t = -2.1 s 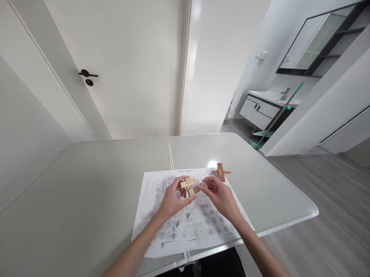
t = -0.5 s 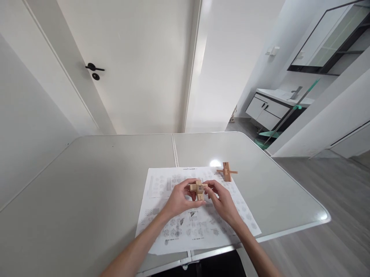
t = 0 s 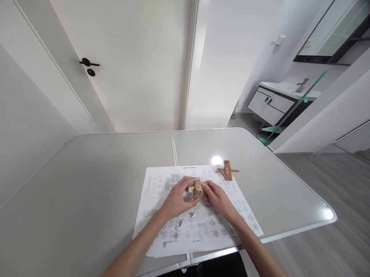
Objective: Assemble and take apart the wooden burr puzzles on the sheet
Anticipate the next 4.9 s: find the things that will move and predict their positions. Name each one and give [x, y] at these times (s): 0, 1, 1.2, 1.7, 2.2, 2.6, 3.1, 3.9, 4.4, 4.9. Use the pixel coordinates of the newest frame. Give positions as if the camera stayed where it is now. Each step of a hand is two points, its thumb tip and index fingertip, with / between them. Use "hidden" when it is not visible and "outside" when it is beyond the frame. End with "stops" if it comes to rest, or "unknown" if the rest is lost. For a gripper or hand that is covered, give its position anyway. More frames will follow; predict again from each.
light wooden burr puzzle: [196, 189] [211, 164] stops
brown slotted wooden puzzle slat: [228, 170] [228, 170] [228, 170] [228, 170] [225, 165] [227, 164] [202, 180] [192, 182] [193, 182] [193, 178]
left hand: [199, 199]/[201, 181] [193, 185]/[195, 186] [191, 183]/[193, 184] [190, 181]/[192, 183] [190, 181]/[192, 183] [189, 182]/[191, 183] [202, 198]/[192, 170] [198, 192]/[189, 169] [201, 197]/[193, 170] [199, 188]/[194, 178]
right hand: [202, 183]/[202, 193] [199, 183]/[198, 186] [198, 176]/[197, 179] [203, 172]/[202, 174] [226, 163]/[219, 169] [221, 164]/[214, 171] [199, 187]/[200, 193] [204, 174]/[206, 191] [201, 178]/[204, 193] [202, 179]/[203, 192]

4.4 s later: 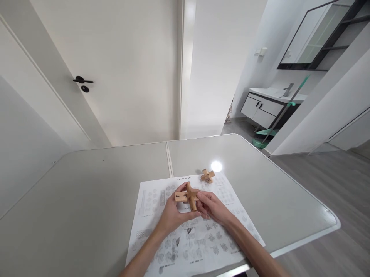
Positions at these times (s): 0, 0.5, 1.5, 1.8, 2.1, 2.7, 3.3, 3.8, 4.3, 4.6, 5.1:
brown slotted wooden puzzle slat: [191, 196] [191, 192] [198, 180] [199, 180] [198, 181] [198, 183] [194, 190] [191, 195] [193, 198] stops
brown notched wooden puzzle slat: hidden [193, 190] [189, 195] [173, 184] [167, 185] [154, 185] [152, 188] stops
brown notched wooden puzzle slat: hidden [185, 189] [192, 177] [194, 176] [193, 177] [192, 180] [189, 186] [186, 192] stops
left hand: [199, 213]/[189, 183] [196, 204]/[191, 192] [190, 196]/[184, 198] [172, 184]/[173, 183] [167, 184]/[168, 183] [155, 183]/[154, 184] [167, 182]/[170, 180] [179, 188]/[181, 190] [181, 189]/[183, 192] stops
right hand: [198, 192]/[202, 208] [199, 193]/[201, 207] [202, 185]/[201, 196] [204, 183]/[203, 195] [203, 185]/[202, 196] [203, 187]/[203, 198] [200, 191]/[202, 204] [199, 196]/[189, 191] [200, 199]/[189, 190] [201, 200]/[189, 189] [202, 196]/[190, 187]

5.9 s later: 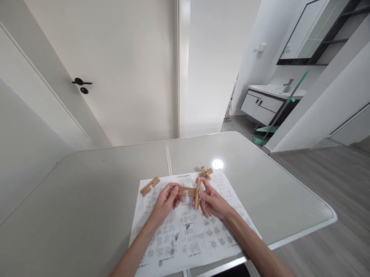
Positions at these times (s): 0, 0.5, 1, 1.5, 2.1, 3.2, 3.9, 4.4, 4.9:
brown notched wooden puzzle slat: [187, 192] [186, 190] [187, 191] [187, 191] [186, 190] [187, 189] [187, 193] [187, 197] [187, 201]
left hand: [179, 186]/[182, 190] [179, 186]/[181, 189] [179, 185]/[181, 189] [179, 186]/[182, 189] [179, 185]/[180, 189] [180, 186]/[181, 189] [183, 189]/[185, 195] [186, 193]/[185, 203] [186, 197]/[185, 206]
right hand: [198, 190]/[196, 184] [199, 188]/[196, 184] [199, 189]/[196, 184] [200, 187]/[196, 184] [199, 188]/[194, 182] [200, 186]/[194, 180] [199, 187]/[193, 183] [197, 191]/[189, 185] [197, 194]/[188, 188]

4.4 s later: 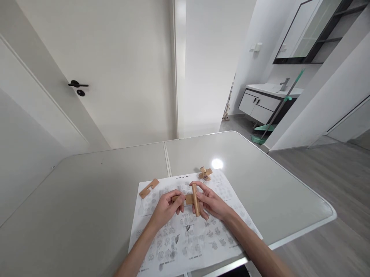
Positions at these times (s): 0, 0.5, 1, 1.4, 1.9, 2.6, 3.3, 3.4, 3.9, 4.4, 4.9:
light wooden burr puzzle: [205, 173] [205, 173] [205, 173] [205, 173] [205, 173] [206, 176] [178, 188] [180, 191] [182, 195] [181, 195] [178, 189]
brown slotted wooden puzzle slat: [195, 200] [196, 203] [197, 206] [190, 199] [152, 198] stops
brown notched wooden puzzle slat: [187, 199] [187, 202] [187, 207] [138, 201] [148, 191] stops
left hand: [186, 195]/[185, 204] [186, 199]/[185, 207] [187, 204]/[185, 215] [139, 200]/[140, 209] [136, 190]/[135, 192] [187, 200]/[191, 200] [182, 194]/[177, 181] [185, 199]/[181, 184] [187, 203]/[180, 184] [188, 201]/[179, 184] [183, 194]/[177, 181]
right hand: [197, 192]/[189, 186] [197, 196]/[187, 189] [196, 200]/[184, 192] [189, 193]/[187, 189] [154, 197]/[159, 187] [202, 180]/[209, 176] [182, 187]/[182, 190] [184, 194]/[184, 200] [182, 198]/[182, 200] [185, 195]/[184, 191] [182, 192]/[181, 182]

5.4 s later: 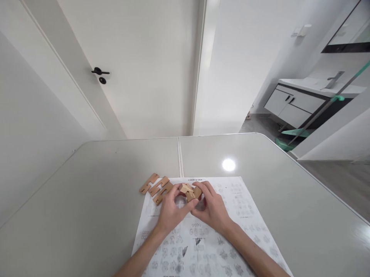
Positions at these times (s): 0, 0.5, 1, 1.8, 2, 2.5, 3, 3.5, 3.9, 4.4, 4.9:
light wooden burr puzzle: [190, 192] [187, 189] [190, 191] [192, 194] [192, 194] [193, 201] [156, 220] [143, 213] stops
left hand: [196, 201]/[191, 189] [186, 196]/[187, 181] [197, 206]/[193, 183] [187, 202]/[186, 183] [189, 206]/[189, 186] [200, 216]/[198, 189] [167, 225]/[157, 205] [126, 200]/[124, 197] [129, 187]/[133, 194] [136, 187]/[137, 191] [161, 193]/[159, 184]
right hand: [196, 205]/[192, 187] [193, 198]/[197, 182] [197, 194]/[195, 191] [205, 187]/[206, 193] [203, 185]/[200, 187] [197, 191]/[194, 192] [201, 192]/[201, 194] [199, 196]/[198, 199] stops

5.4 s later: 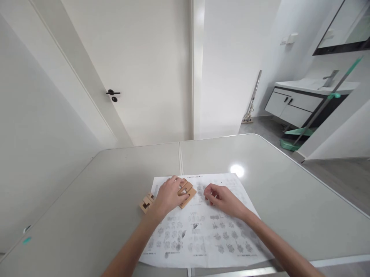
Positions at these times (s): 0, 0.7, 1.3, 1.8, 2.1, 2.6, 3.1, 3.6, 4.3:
brown slotted wooden puzzle slat: [187, 198] [205, 209] [205, 201] [205, 199] [207, 190] [220, 174] [208, 174] [208, 174] [204, 172]
brown notched wooden puzzle slat: [182, 183] [202, 192] [196, 188] [193, 178] [190, 175] [198, 180] [201, 183] stops
brown notched wooden puzzle slat: [185, 189] [199, 198] [194, 182] stops
left hand: [186, 193]/[185, 186] [197, 192]/[193, 194] [194, 188]/[189, 191] [186, 176]/[185, 185] [183, 173]/[183, 183] [193, 179]/[196, 184] [196, 182]/[197, 189] [196, 182]/[197, 190] [198, 183]/[199, 192]
right hand: [206, 192]/[207, 199] [207, 214]/[201, 203] [205, 204]/[204, 198] [205, 201]/[207, 203] [209, 189]/[211, 193] [222, 167]/[216, 168] [209, 177]/[205, 166] [212, 180]/[207, 166] [209, 185]/[205, 168]

